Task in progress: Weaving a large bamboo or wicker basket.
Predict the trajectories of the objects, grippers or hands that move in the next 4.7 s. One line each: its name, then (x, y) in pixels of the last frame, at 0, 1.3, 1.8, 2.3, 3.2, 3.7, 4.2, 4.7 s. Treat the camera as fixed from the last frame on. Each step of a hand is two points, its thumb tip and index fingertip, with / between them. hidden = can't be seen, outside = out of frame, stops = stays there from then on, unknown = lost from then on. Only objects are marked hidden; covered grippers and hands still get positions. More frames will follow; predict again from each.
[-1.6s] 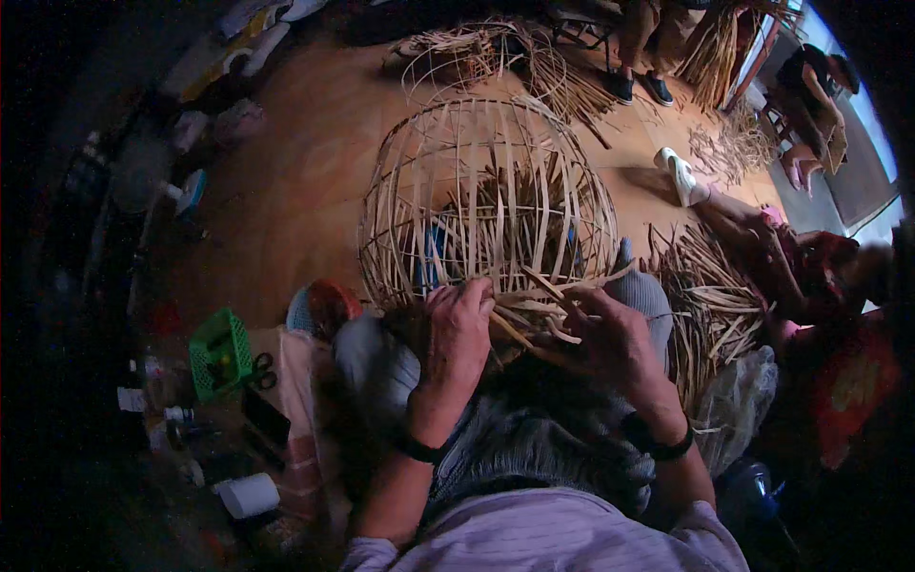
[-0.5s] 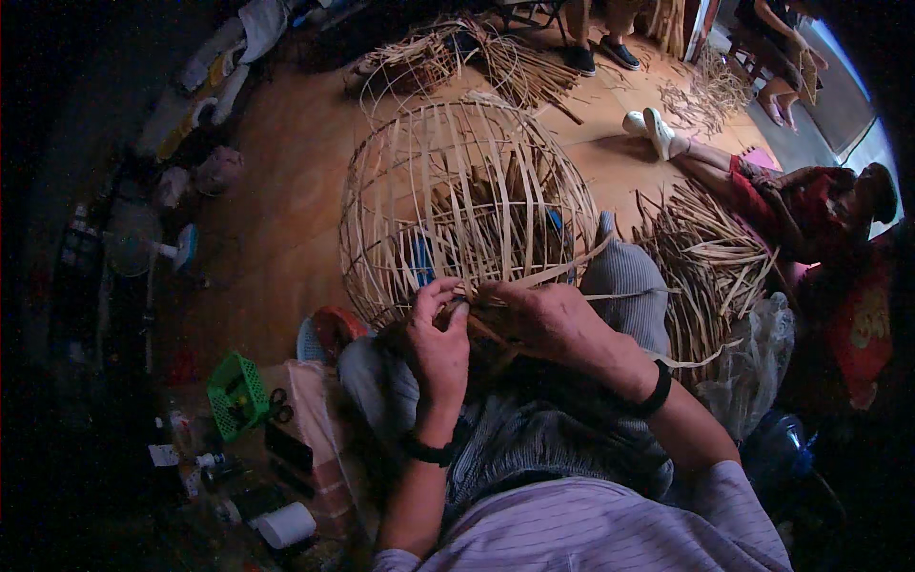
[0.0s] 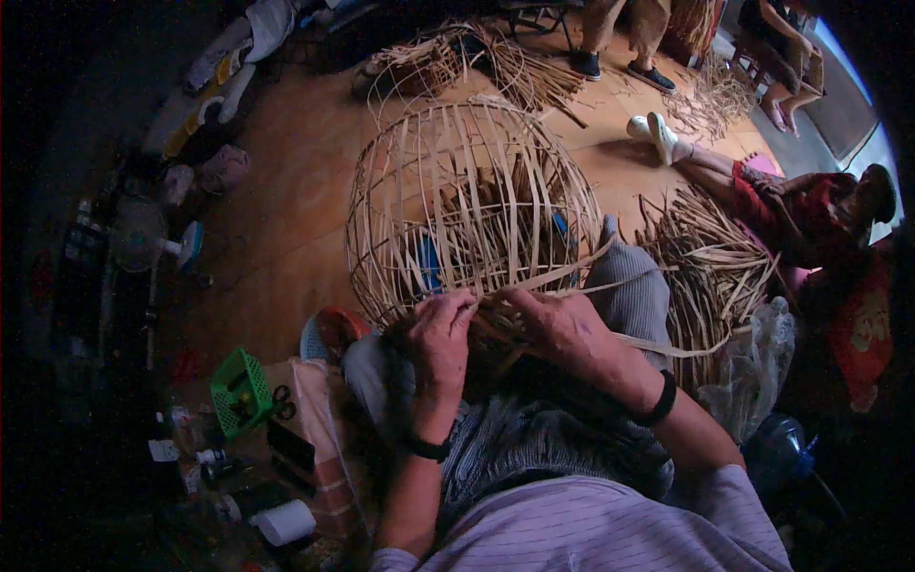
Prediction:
large round wicker basket frame: (473, 226) (469, 226) (459, 219) (449, 228) (456, 223) (450, 226) (456, 226) (458, 219)
left hand: (468, 310)/(464, 295) (462, 304)/(470, 293) (474, 299)/(478, 288) (467, 319)/(478, 288) (488, 323)/(480, 276) (484, 324)/(474, 284) (510, 328)/(482, 285) (491, 327)/(481, 265)
right hand: (521, 329)/(502, 291) (561, 329)/(541, 295) (497, 376)/(494, 368) (569, 249)/(541, 270) (490, 206)/(494, 220) (505, 248)/(501, 228) (503, 243)/(498, 217) (528, 259)/(533, 249)

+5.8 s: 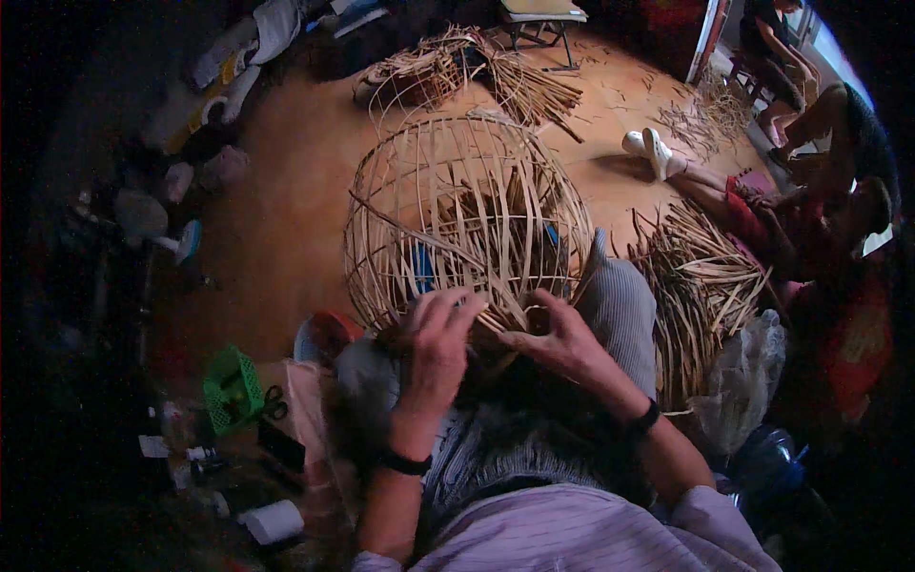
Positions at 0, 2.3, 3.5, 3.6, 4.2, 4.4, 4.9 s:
large round wicker basket frame: (467, 232) (471, 229) (483, 231) (488, 232) (492, 227) (479, 232) (461, 232)
long flat dried reed strip: hidden hidden hidden hidden hidden (721, 388) (648, 299)
left hand: (468, 323)/(478, 298) (481, 306)/(485, 296) (446, 309)/(450, 294) (448, 306)/(454, 290) (380, 286)/(390, 272) (401, 297)/(405, 283) (479, 305)/(472, 289)
right hand: (508, 334)/(514, 308) (542, 335)/(534, 319) (649, 403)/(647, 407) (647, 409)/(647, 413) (680, 387)/(681, 386) (723, 358)/(722, 351) (642, 290)/(644, 268)

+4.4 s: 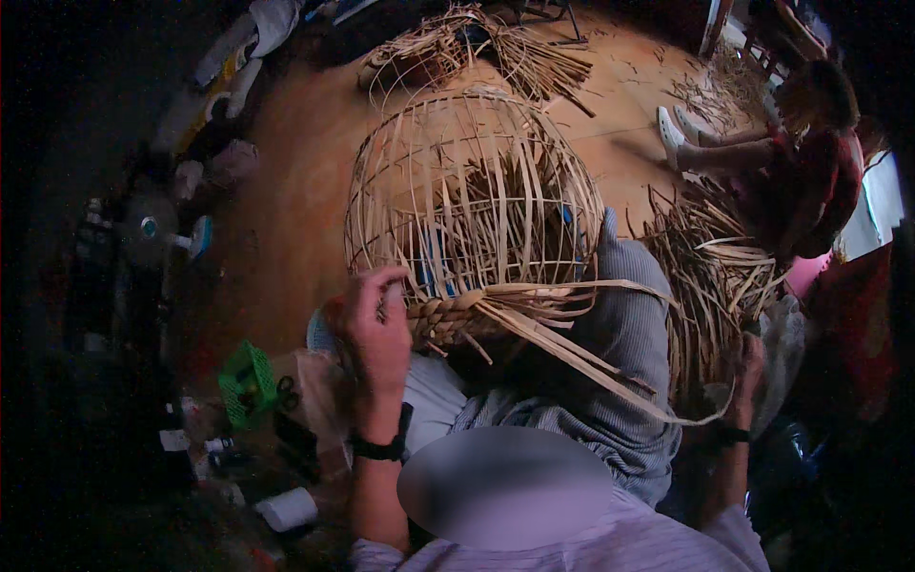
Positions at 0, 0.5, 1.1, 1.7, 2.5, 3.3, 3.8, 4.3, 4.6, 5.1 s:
large round wicker basket frame: (473, 217) (456, 217) (453, 219) (454, 223) (457, 218) (477, 215) (474, 216) (476, 213) (473, 218) (461, 219)
long flat dried reed strip: (738, 375) (658, 283) (560, 299) (591, 373) hidden (665, 496) (633, 445) (598, 393) (597, 403) (590, 400)
left hand: (396, 289)/(398, 274) (478, 293)/(470, 276) (480, 293)/(480, 281) (479, 291)/(479, 278) (479, 291)/(476, 271) (466, 294)/(465, 277) (461, 303)/(470, 286) (465, 299)/(476, 277) (470, 298)/(480, 269) (475, 294)/(486, 280)
right hand: (740, 342)/(740, 335) (651, 273)/(653, 249) (510, 293)/(520, 274) (504, 298)/(494, 278) (500, 293)/(500, 282) (486, 302)/(492, 276) (501, 321)/(489, 296) (538, 298)/(533, 276) (554, 317)/(552, 299) (568, 328)/(557, 298)

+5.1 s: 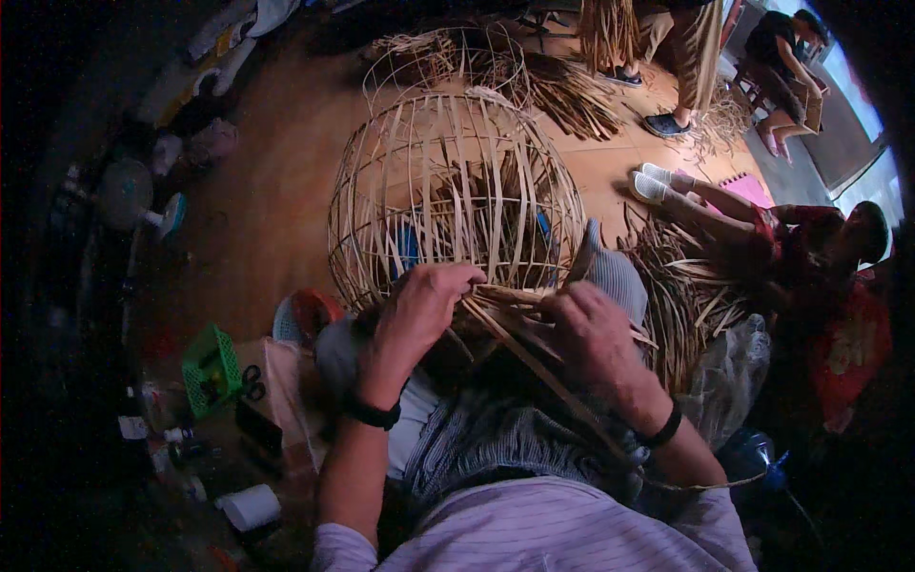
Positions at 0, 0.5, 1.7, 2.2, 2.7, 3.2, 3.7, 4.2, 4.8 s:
long flat dried reed strip: (572, 400) (630, 492) (578, 453) (593, 418) (607, 223) (624, 217) (617, 202) (557, 197) (596, 228)
left hand: (463, 289)/(475, 276) (470, 287)/(481, 274) (475, 289)/(480, 277) (462, 311)/(480, 285) (465, 300)/(464, 281) (463, 298)/(470, 275) (465, 322)/(476, 279) (470, 327)/(462, 299) (460, 317)/(458, 301)
right hand: (553, 329)/(544, 299) (519, 332)/(508, 291) (472, 353)/(467, 334) (515, 321)/(494, 331) (492, 323)/(489, 299) (507, 281)/(503, 262) (507, 277)/(497, 259) (496, 292)/(495, 272) (492, 289)/(487, 273)

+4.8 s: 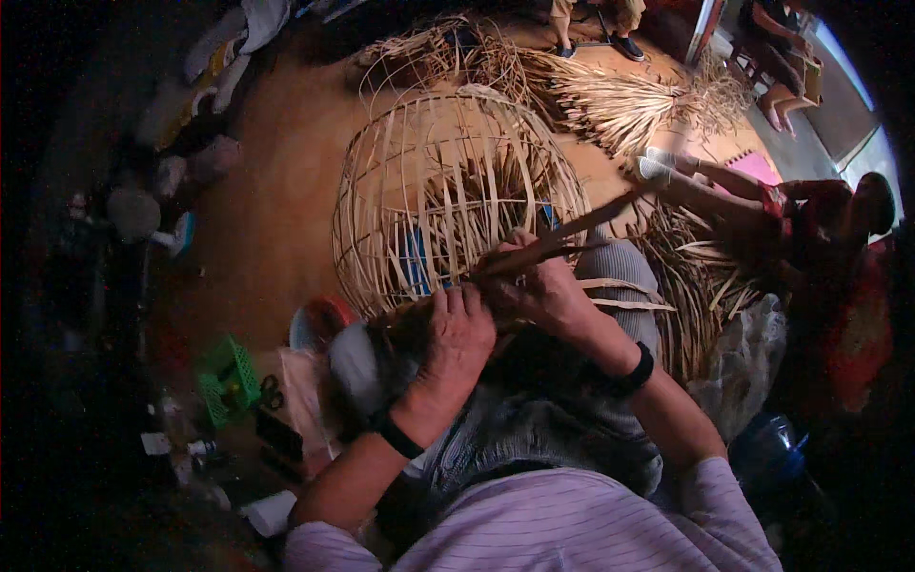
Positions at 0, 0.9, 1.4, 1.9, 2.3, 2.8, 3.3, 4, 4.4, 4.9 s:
long flat dried reed strip: (593, 219) (363, 342) (368, 351) (478, 401) (456, 402) (501, 417) (346, 367) (362, 323) (596, 213) (611, 343)
left hand: (467, 317)/(463, 302) (475, 296)/(469, 267) (467, 287)/(464, 275) (480, 292)/(481, 271) (482, 294)/(485, 272) (488, 292)/(484, 275) (479, 289)/(473, 274) (475, 284)/(477, 273) (488, 276)/(481, 257) (498, 286)/(495, 267)
right hand: (494, 288)/(488, 272) (486, 287)/(480, 272) (503, 304)/(499, 277) (499, 302)/(504, 282) (493, 305)/(498, 271) (500, 300)/(503, 270) (496, 292)/(500, 273) (500, 295)/(509, 274) (512, 306)/(517, 284) (517, 297)/(526, 274)

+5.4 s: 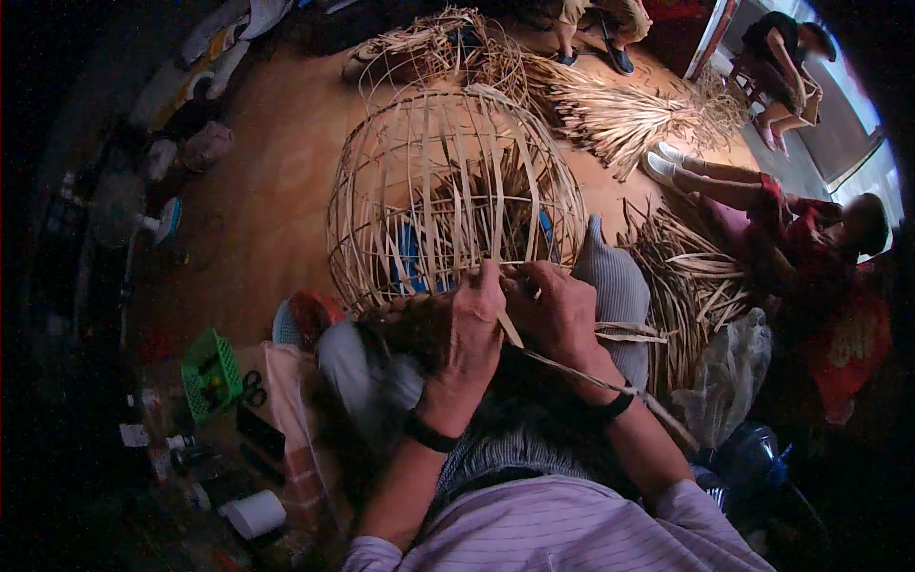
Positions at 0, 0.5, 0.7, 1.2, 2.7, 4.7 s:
long flat dried reed strip: (593, 380) (537, 404) (504, 414) (521, 406) (399, 231) (405, 252)
left hand: (500, 291)/(495, 278) (487, 292)/(494, 278) (479, 288)/(482, 278) (479, 296)/(480, 279) (339, 329)/(343, 319) (344, 332)/(352, 330)
right hand: (511, 286)/(522, 276) (525, 290)/(519, 268) (512, 295)/(509, 269) (492, 298)/(504, 279) (499, 286)/(506, 282) (506, 286)/(519, 271)

